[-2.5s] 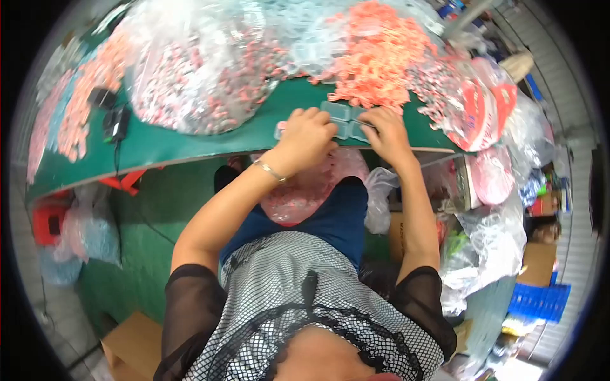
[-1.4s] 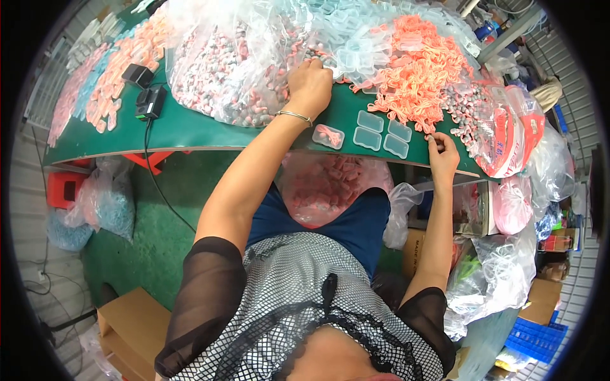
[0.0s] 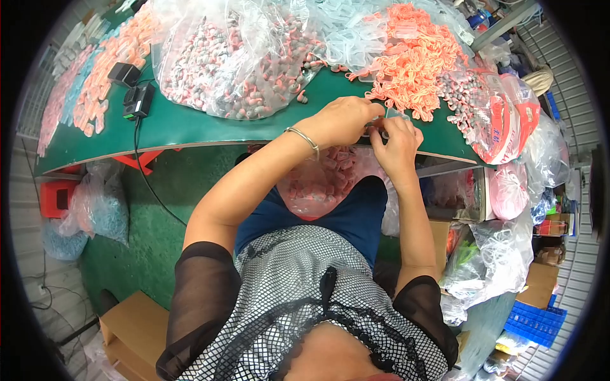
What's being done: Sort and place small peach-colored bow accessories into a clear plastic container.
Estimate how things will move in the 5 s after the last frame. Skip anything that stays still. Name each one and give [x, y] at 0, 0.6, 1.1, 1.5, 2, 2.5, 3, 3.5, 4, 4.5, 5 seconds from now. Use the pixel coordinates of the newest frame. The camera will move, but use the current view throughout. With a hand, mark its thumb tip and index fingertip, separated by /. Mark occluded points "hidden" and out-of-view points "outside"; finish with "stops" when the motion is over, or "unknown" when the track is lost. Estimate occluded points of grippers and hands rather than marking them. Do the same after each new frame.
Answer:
peach cord bundle: hidden hidden [372, 91] [373, 104] [375, 105] [374, 111] [367, 120] [364, 123] [360, 128] stops
left hand: [361, 132]/[373, 120] [358, 137]/[364, 123] [356, 135]/[363, 123] [357, 134]/[366, 115] [358, 133]/[364, 116] [356, 136]/[360, 121] [350, 135]/[357, 120] [349, 139]/[355, 124] [351, 138]/[361, 116] [349, 137]/[354, 124] [353, 136]/[357, 113]
right hand: [375, 129]/[378, 126] [376, 128]/[375, 124] [377, 93]/[374, 87] [381, 105]/[380, 98] [371, 125]/[373, 117] [377, 124]/[374, 118] [376, 109]/[373, 101] [390, 102]/[390, 95] [370, 127]/[370, 121] [372, 129]/[370, 122] [374, 114]/[373, 103]

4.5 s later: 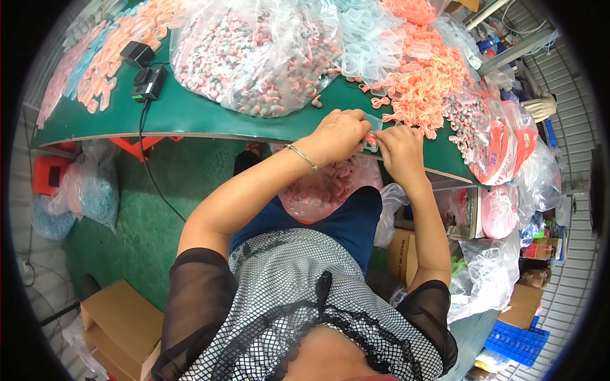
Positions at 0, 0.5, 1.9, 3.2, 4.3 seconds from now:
left hand: [356, 146]/[362, 134] [360, 145]/[367, 124] [314, 105]/[315, 103] [374, 128]/[374, 124] [381, 157]/[389, 141]
right hand: [379, 140]/[378, 134] [381, 126]/[382, 116] [396, 149]/[398, 138] [436, 147]/[437, 141] [404, 129]/[402, 117]

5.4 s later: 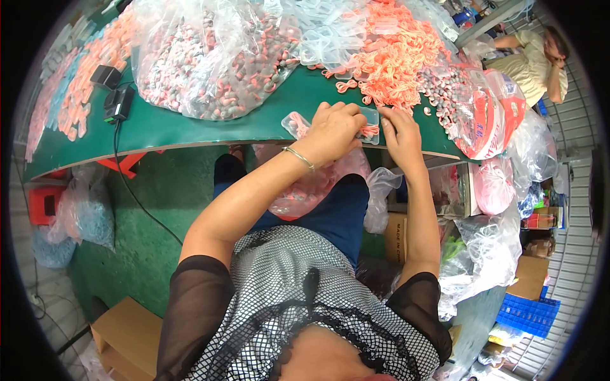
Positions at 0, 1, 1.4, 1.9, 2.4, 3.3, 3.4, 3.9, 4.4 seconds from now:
small clear plastic case: [369, 127] [370, 125] [330, 131] hidden hidden hidden hidden hidden hidden
small clear plastic case: hidden hidden hidden hidden hidden hidden hidden [333, 113] [319, 112]
left hand: [355, 144]/[362, 125] [359, 134]/[354, 121] [318, 146]/[330, 112] [312, 179]/[312, 171] [310, 185]/[304, 186] [282, 89]/[278, 90] [301, 106]/[295, 107] [295, 113]/[296, 106] [292, 110]/[294, 101]
right hand: [380, 123]/[378, 115] [368, 131]/[372, 119] [325, 145]/[332, 118] [311, 175]/[311, 170] [315, 185]/[315, 180] [327, 67]/[328, 52] [333, 62]/[335, 49] [346, 111]/[351, 104] [328, 124]/[324, 122]

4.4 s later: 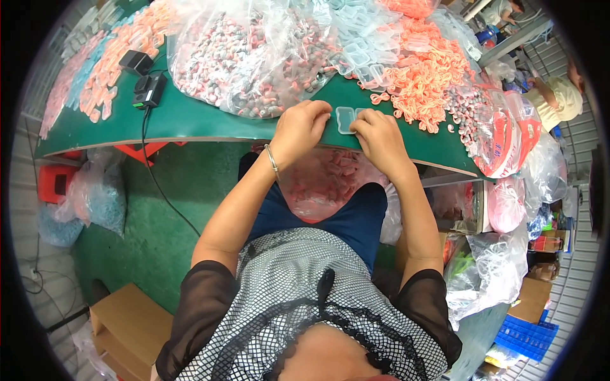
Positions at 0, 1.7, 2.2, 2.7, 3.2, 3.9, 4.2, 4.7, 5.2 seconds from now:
small clear plastic case: [351, 120] [351, 124] [352, 124] [350, 127] [351, 127] [347, 129] [324, 123] stops
peach cord bundle: [379, 97] [379, 97] [375, 97] [356, 122] [353, 131] [335, 124] [326, 120] [322, 120] [318, 120]
left hand: [325, 116]/[327, 108] [346, 135]/[342, 128] [345, 144]/[346, 122] [343, 147]/[344, 124] [343, 146]/[345, 125] [340, 134]/[334, 127] [317, 131]/[317, 122] [321, 98]/[325, 87] [318, 81]/[320, 77]
right hand: [358, 133]/[355, 130] [357, 135]/[361, 131] [383, 101]/[380, 94] [362, 128]/[366, 123] [367, 119]/[366, 107] [350, 134]/[349, 120] [369, 85]/[368, 70] [378, 107]/[376, 99] [377, 126]/[378, 115]

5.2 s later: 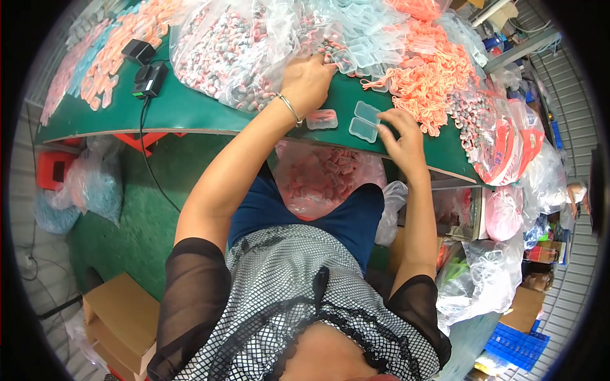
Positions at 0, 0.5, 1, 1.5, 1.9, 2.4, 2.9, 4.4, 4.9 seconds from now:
gray and pink earplug: hidden [344, 94] [335, 92] [337, 102] [339, 106] [337, 108] [341, 107] [340, 107] [346, 98]
left hand: [323, 78]/[326, 74] [339, 97]/[341, 92] [332, 99]/[333, 91] [332, 106]/[333, 100] [333, 111]/[335, 104] [330, 113]/[332, 105] [333, 112]/[335, 105] [333, 110]/[337, 104] [338, 103]/[344, 96]
right hand: [381, 127]/[383, 117] [436, 107]/[436, 103] [464, 128]/[478, 127] [454, 126]/[474, 128] [467, 125]/[486, 133] [483, 117]/[497, 125] [476, 115]/[488, 118] [435, 107]/[445, 102] [440, 106]/[451, 99]

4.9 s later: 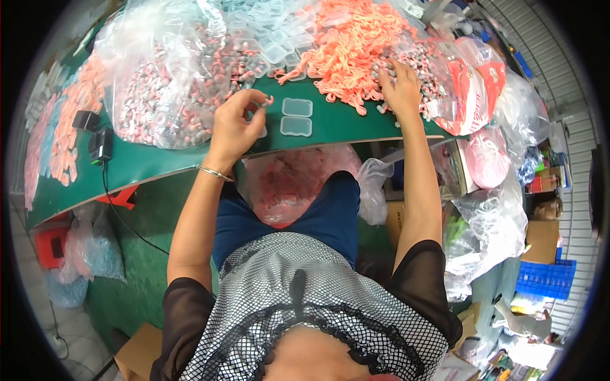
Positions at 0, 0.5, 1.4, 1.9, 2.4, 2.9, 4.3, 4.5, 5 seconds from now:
small clear plastic case: [296, 117] [296, 117] [296, 117] [296, 117] [296, 117] [294, 119] [296, 124] [300, 120] [285, 127]
peach cord bundle: hidden hidden [289, 75] [289, 75] [287, 76] [298, 97] hidden hidden hidden
gray and pink earplug: [267, 102] [278, 110] [290, 120] hidden hidden hidden hidden hidden hidden
gray and pink earplug: hidden hidden [384, 121] [308, 124] hidden hidden hidden hidden hidden
left hand: [261, 110]/[264, 100] [278, 113]/[279, 104] [290, 122]/[292, 113] [294, 128]/[294, 121] [292, 135]/[293, 118] [292, 138]/[292, 105] [290, 132]/[288, 116] [292, 126]/[290, 115] [283, 138]/[281, 123]
right hand: [378, 72]/[389, 60] [393, 77]/[396, 65] [382, 126]/[385, 116] [307, 131]/[310, 123] [307, 86]/[306, 81] [314, 101]/[313, 96] [308, 132]/[303, 118] [308, 125]/[305, 111] [302, 84]/[303, 79]

